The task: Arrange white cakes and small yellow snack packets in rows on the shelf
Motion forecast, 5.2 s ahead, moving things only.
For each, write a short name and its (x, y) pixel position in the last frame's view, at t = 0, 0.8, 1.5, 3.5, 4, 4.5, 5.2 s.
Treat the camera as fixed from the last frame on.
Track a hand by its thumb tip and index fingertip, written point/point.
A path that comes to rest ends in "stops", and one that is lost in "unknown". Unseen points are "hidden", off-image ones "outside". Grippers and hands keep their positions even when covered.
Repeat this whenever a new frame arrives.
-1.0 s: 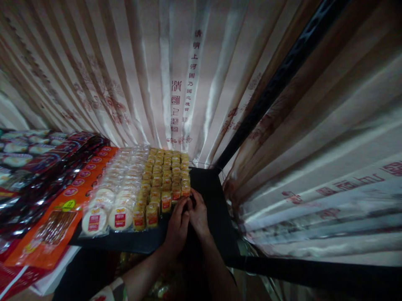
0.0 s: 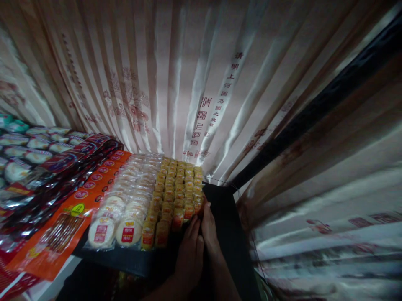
left hand: (200, 236)/(199, 220) (201, 237)/(199, 220) (197, 236)/(201, 225) (143, 269)/(140, 265) unknown
right hand: (209, 202)/(202, 194) (211, 183)/(197, 179) (228, 211)/(215, 201) unknown

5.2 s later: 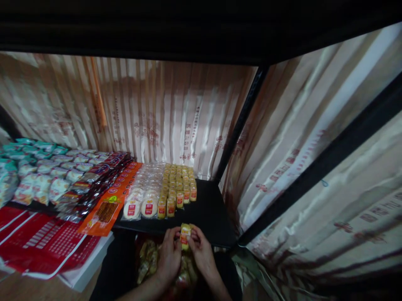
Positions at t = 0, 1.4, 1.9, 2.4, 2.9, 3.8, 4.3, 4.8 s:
small yellow snack packet with red label: (185, 236) hidden hidden (196, 174) stops

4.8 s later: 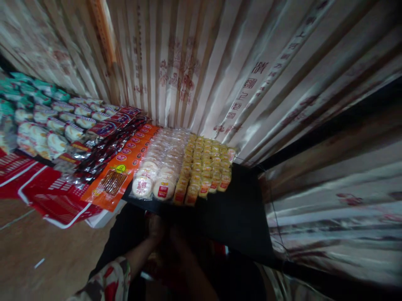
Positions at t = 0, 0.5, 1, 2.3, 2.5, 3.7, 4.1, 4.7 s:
small yellow snack packet with red label: hidden hidden (196, 254) (252, 203) (254, 192) (234, 160) stops

